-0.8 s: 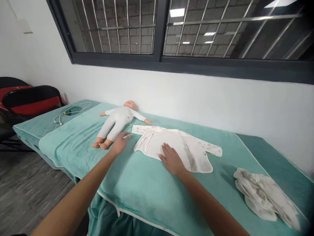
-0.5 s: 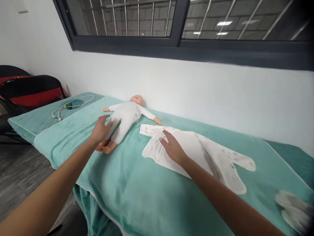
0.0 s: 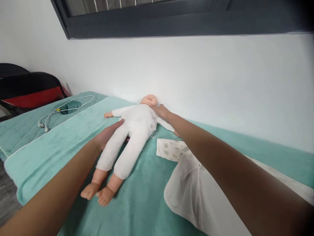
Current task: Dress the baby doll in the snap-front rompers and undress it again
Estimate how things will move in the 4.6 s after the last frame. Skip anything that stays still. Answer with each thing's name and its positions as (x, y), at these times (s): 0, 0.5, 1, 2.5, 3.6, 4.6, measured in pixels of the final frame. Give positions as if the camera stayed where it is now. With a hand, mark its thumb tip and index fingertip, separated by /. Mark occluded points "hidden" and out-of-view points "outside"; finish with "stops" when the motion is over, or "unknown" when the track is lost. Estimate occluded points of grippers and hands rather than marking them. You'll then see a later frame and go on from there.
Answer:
baby doll with white cloth body: (137, 125) (207, 153) (294, 218) (261, 204) (260, 197) (243, 189)
white printed snap-front baby top: (213, 191) (213, 191) (213, 191) (210, 186) (222, 184) (242, 197)
left hand: (126, 120)/(132, 128) (203, 159)/(203, 161) outside/(284, 219) (180, 158)/(179, 155) (201, 160)/(196, 160) (251, 156)/(248, 160)
right hand: (150, 104)/(160, 105) (224, 113)/(227, 108) (283, 157)/(280, 140) (211, 169)/(210, 162) outside/(307, 184) (290, 207)/(265, 174)

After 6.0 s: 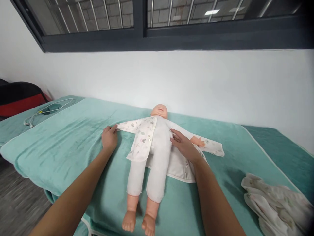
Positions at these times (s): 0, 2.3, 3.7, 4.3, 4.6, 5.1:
left hand: (116, 130)/(117, 124) (179, 134)/(180, 128) (160, 119)/(155, 119) (158, 121)/(156, 116) (162, 114)/(162, 112) (155, 118)/(156, 119)

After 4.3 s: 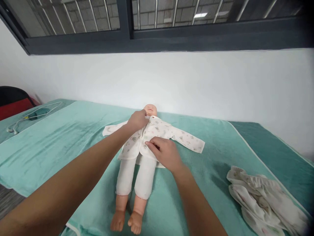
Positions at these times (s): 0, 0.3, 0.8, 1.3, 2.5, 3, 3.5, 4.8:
baby doll with white cloth body: (143, 139) (143, 139) (143, 139) (143, 139) (143, 139) (143, 140) (149, 134) (144, 135)
white printed snap-front baby top: (150, 134) (150, 133) (150, 134) (146, 137) (144, 138) (146, 136) (152, 130) (152, 132)
left hand: (148, 120)/(146, 116) (151, 114)/(151, 112) (144, 117)/(145, 119) (123, 146)/(125, 147) (113, 156)/(116, 151) (130, 130)/(135, 128) (138, 126)/(140, 123) (131, 147)/(133, 143)
right hand: (147, 142)/(151, 150) (147, 157)/(153, 153) (153, 157)/(154, 158) (166, 133)/(168, 145) (168, 157)/(170, 148) (160, 134)/(156, 132) (166, 128)/(161, 126) (174, 156)/(177, 151)

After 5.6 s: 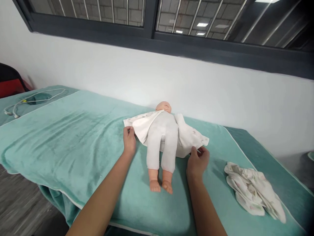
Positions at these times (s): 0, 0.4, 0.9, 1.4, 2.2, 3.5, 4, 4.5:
white printed baby pants: (253, 189) (253, 189) (253, 189) (252, 195) (175, 158) (167, 175) (157, 171) (151, 170)
left hand: (133, 127)/(135, 128) (142, 131)/(142, 128) (141, 134)/(141, 131) (143, 134)/(143, 131) (168, 131)/(161, 116) (182, 158)/(173, 154) (168, 138)/(172, 132) (162, 131)/(167, 127)
right hand: (194, 146)/(198, 146) (188, 149)/(191, 143) (190, 155)/(188, 151) (241, 181)/(256, 187) (174, 102)/(174, 113) (189, 114)/(168, 123) (166, 141)/(157, 138) unknown

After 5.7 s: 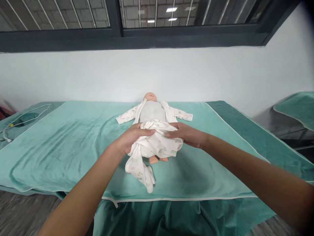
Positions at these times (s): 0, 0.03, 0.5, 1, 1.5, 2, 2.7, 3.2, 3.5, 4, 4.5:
white printed baby pants: (152, 146) (152, 147) (157, 163) (158, 165) (162, 155) (155, 145) (152, 142) (152, 143) (153, 147) (149, 146) (150, 147)
left hand: (157, 131)/(160, 128) (158, 132)/(160, 129) (166, 150)/(167, 152) (169, 151)/(169, 156) (172, 150)/(175, 144) (160, 128)/(159, 127) (148, 124)/(146, 128) (145, 125)/(144, 129) (152, 137)/(150, 130) (145, 132)/(140, 131) (145, 132)/(141, 130)
right hand: (164, 134)/(158, 131) (164, 137)/(158, 133) (166, 154)/(166, 151) (168, 153)/(166, 147) (177, 146)/(174, 138) (170, 130)/(168, 129) (149, 131)/(148, 130) (152, 127)/(151, 125) (149, 122)/(152, 123) (149, 143)/(153, 142) (145, 133)/(149, 142)

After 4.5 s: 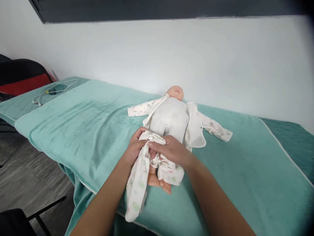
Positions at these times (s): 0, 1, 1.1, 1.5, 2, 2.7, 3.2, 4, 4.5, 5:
white printed baby pants: (151, 164) (160, 166) (161, 166) (157, 163) (164, 165) (160, 161) (167, 173) (160, 183) (158, 172) (155, 166)
left hand: (152, 140)/(147, 134) (159, 151)/(156, 136) (161, 154)/(157, 138) (150, 144)/(146, 139) (159, 151)/(157, 144) (159, 145)/(151, 140) (163, 171)/(157, 172) (152, 187)/(145, 179) (147, 168)/(142, 165) (144, 148)/(139, 149)
right hand: (148, 143)/(152, 156) (160, 135)/(160, 132) (161, 134)/(160, 131) (155, 161)/(149, 150) (159, 142)/(164, 139) (158, 144)/(157, 143) (162, 152)/(158, 152) (163, 161)/(163, 163) (158, 155)/(161, 156) (158, 157)/(158, 154)

